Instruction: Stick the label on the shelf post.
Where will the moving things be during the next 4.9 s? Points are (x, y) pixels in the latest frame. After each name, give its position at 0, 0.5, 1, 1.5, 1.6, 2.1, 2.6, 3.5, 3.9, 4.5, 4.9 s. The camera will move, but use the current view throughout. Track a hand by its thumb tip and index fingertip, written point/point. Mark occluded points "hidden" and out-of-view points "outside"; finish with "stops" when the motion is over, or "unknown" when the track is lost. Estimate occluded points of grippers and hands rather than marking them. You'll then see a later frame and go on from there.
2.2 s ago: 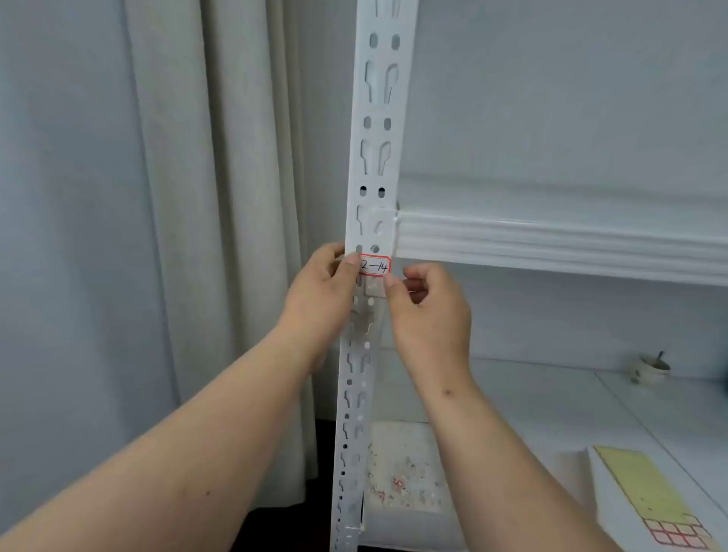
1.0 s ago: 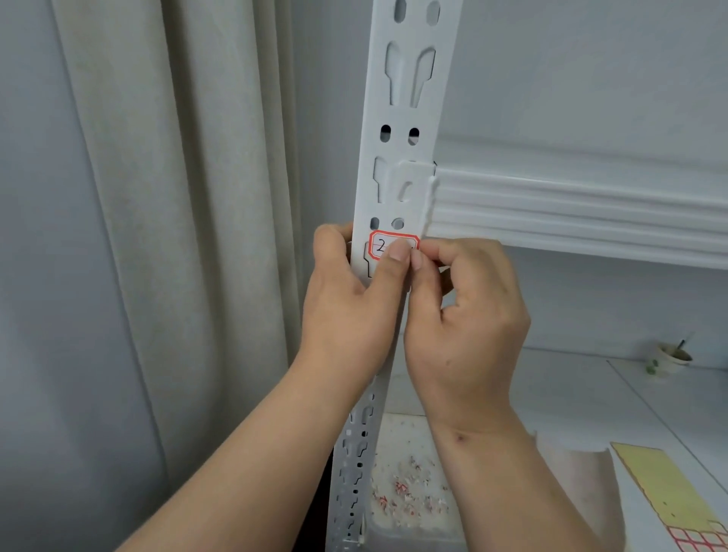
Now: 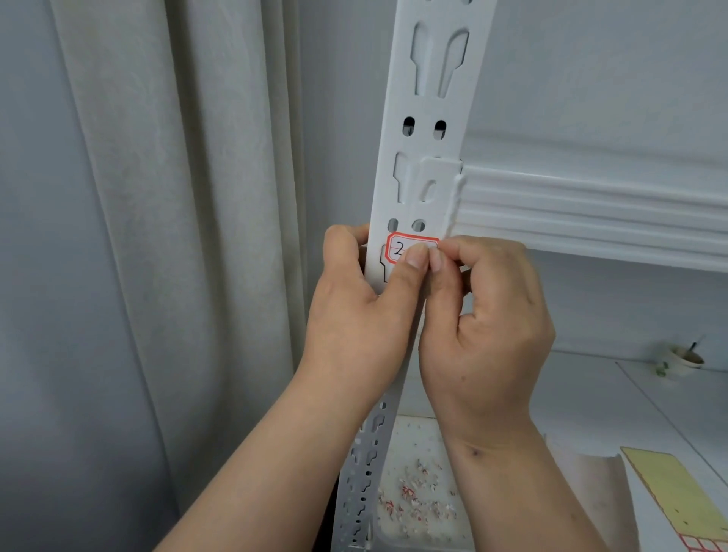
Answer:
left hand: (423, 244)/(395, 244) (422, 244)/(396, 245) (422, 242)/(392, 242) (425, 245)/(395, 246) (428, 246)/(396, 244) (428, 243)/(397, 245) (423, 243)/(395, 245) (409, 263)/(393, 229) (402, 293)/(390, 211) (404, 301)/(408, 238) (398, 299)/(405, 248)
right hand: (450, 249)/(438, 253) (456, 246)/(438, 256) (451, 245)/(443, 253) (448, 250)/(441, 259) (448, 249)/(441, 258) (451, 253)/(442, 263) (450, 269)/(442, 275) (446, 265)/(452, 259) (441, 258)/(437, 267) (435, 263)/(437, 265) (435, 270)/(433, 277)

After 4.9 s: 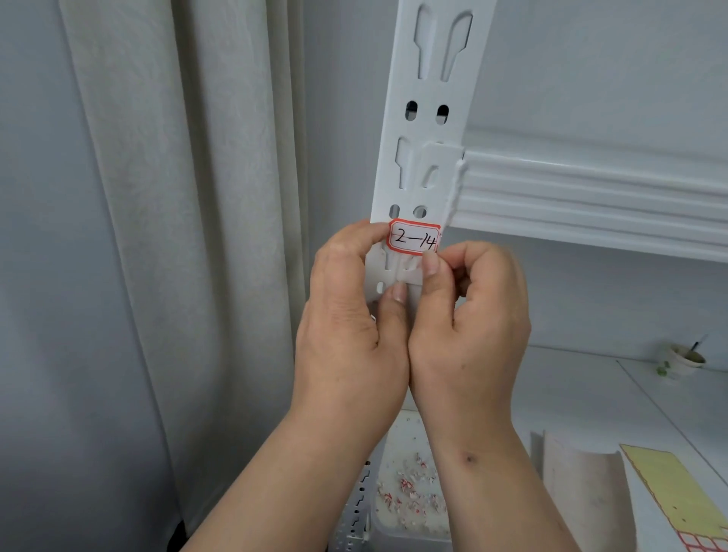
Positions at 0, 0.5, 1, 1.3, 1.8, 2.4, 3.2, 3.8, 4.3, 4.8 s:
left hand: (399, 287)/(406, 233) (396, 288)/(407, 239) (394, 272)/(397, 222) (389, 263)/(403, 218) (388, 240)/(400, 219) (388, 243)/(391, 239) (387, 229)/(394, 225) (389, 228)/(394, 217) (380, 221)/(378, 226) (353, 232)/(359, 216)
right hand: (436, 257)/(433, 264) (442, 249)/(436, 255) (448, 253)/(448, 255) (429, 246)/(436, 246) (436, 234)/(435, 246) (435, 234)/(436, 247) (434, 237)/(435, 250) (434, 236)/(441, 250) stops

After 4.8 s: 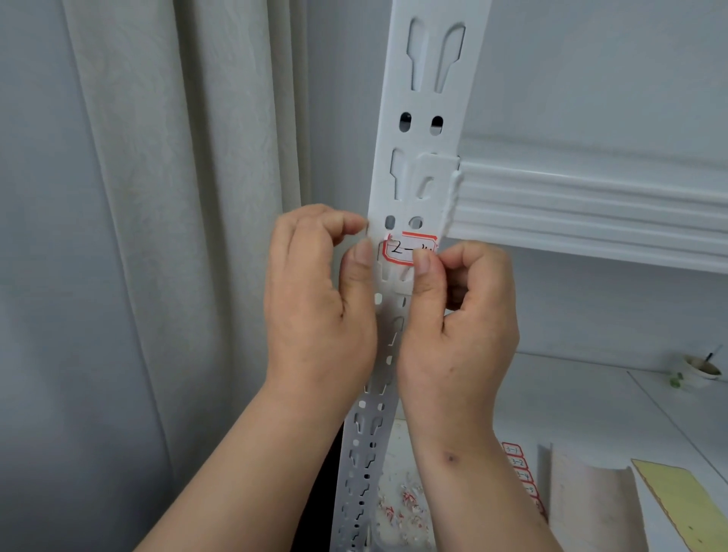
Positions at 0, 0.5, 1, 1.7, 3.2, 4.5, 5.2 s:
left hand: (350, 244)/(355, 227) (375, 244)/(374, 246) (380, 275)/(375, 247) (364, 235)/(368, 243) (377, 255)/(379, 248) (376, 254)/(379, 254) (384, 274)/(380, 264)

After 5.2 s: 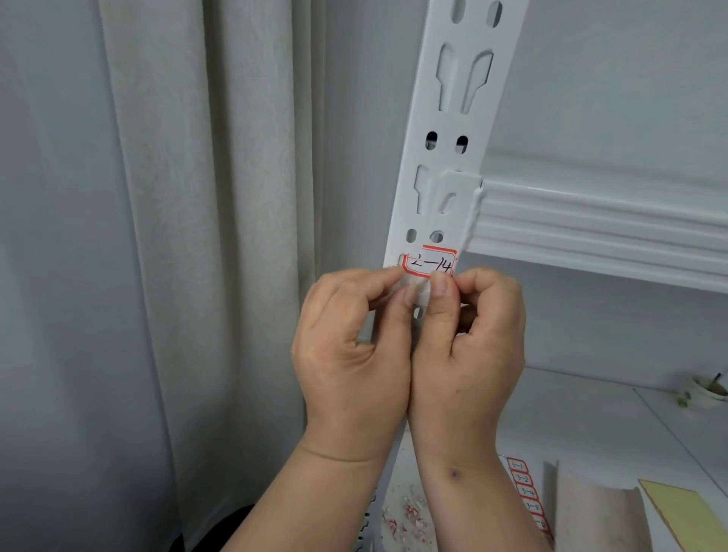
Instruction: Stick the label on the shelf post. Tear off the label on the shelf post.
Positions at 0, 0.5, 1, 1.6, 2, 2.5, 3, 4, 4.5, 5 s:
tiny scrap of label paper: hidden hidden hidden hidden hidden hidden hidden (373, 297) (407, 331) (428, 346)
left hand: (402, 285)/(399, 276) (400, 277)/(400, 254) (409, 275)/(413, 261) (411, 284)/(403, 252) (406, 277)/(415, 255) (417, 280)/(424, 277) (403, 270)/(393, 278) (372, 300)/(369, 298) (422, 334)/(412, 340) (454, 352)/(443, 347)
right hand: (444, 273)/(445, 285) (446, 274)/(447, 285) (444, 273)/(448, 280) (444, 275)/(448, 285) (441, 273)/(447, 285) (442, 275)/(445, 288) (446, 274)/(449, 286) (453, 285)/(459, 291) (423, 334)/(416, 326) (437, 347)/(423, 344)

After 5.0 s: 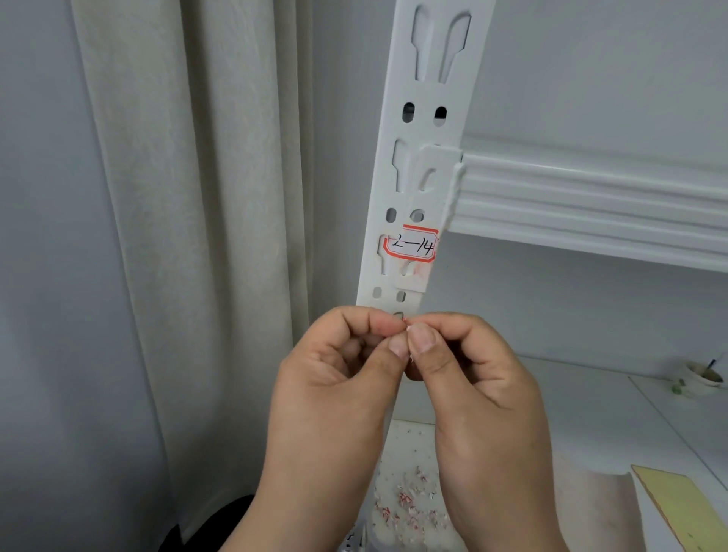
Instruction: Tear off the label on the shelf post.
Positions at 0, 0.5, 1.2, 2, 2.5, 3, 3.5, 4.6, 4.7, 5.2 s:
tiny scrap of label paper: (408, 329) (422, 348) (419, 374) (445, 379) (433, 411) (434, 400) hidden hidden hidden hidden
left hand: (435, 335)/(422, 329) (425, 364)/(427, 356) (430, 406)/(431, 381) (461, 399)/(458, 386) (440, 384)/(443, 405) (432, 396)/(444, 401) (412, 426)/(444, 419) (459, 401)/(472, 402) (433, 365)/(445, 372) (391, 263)/(405, 236)
right hand: (417, 330)/(404, 328) (443, 345)/(417, 362) (424, 353)/(412, 394) (449, 369)/(417, 404) (443, 389)/(424, 416) (435, 393)/(426, 414) (462, 426)/(441, 414) (464, 384)/(460, 385) (462, 363)/(458, 364) (428, 279)/(447, 247)

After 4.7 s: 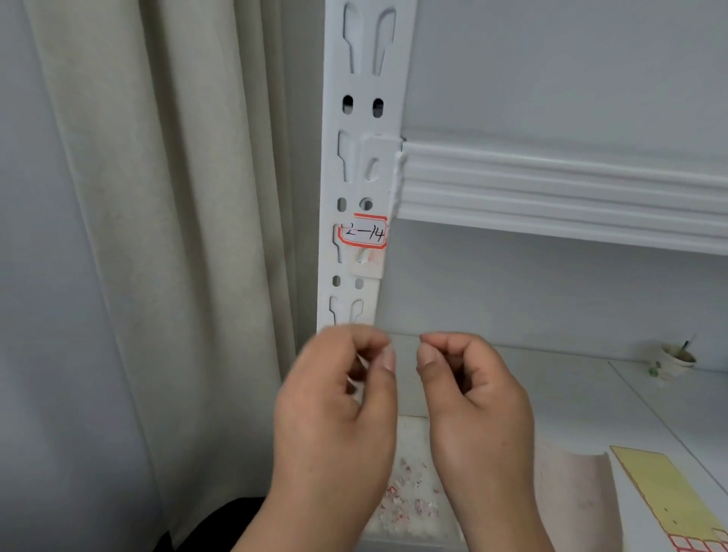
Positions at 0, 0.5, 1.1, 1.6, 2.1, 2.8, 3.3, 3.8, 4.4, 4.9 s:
left hand: (389, 348)/(398, 353) (342, 250)/(348, 221) (344, 260)/(353, 228) (348, 252)/(364, 240) (349, 283)/(354, 234) (343, 278)/(336, 232) (339, 271)/(336, 223) (351, 274)/(348, 239) (336, 246)/(341, 237) (336, 228)/(341, 233)
right hand: (420, 345)/(413, 346) (377, 264)/(393, 232) (376, 247)/(373, 230) (374, 249)/(374, 233) (375, 248)/(374, 229) (373, 248)/(373, 230) (367, 246)/(364, 230) (368, 248)/(366, 232) stops

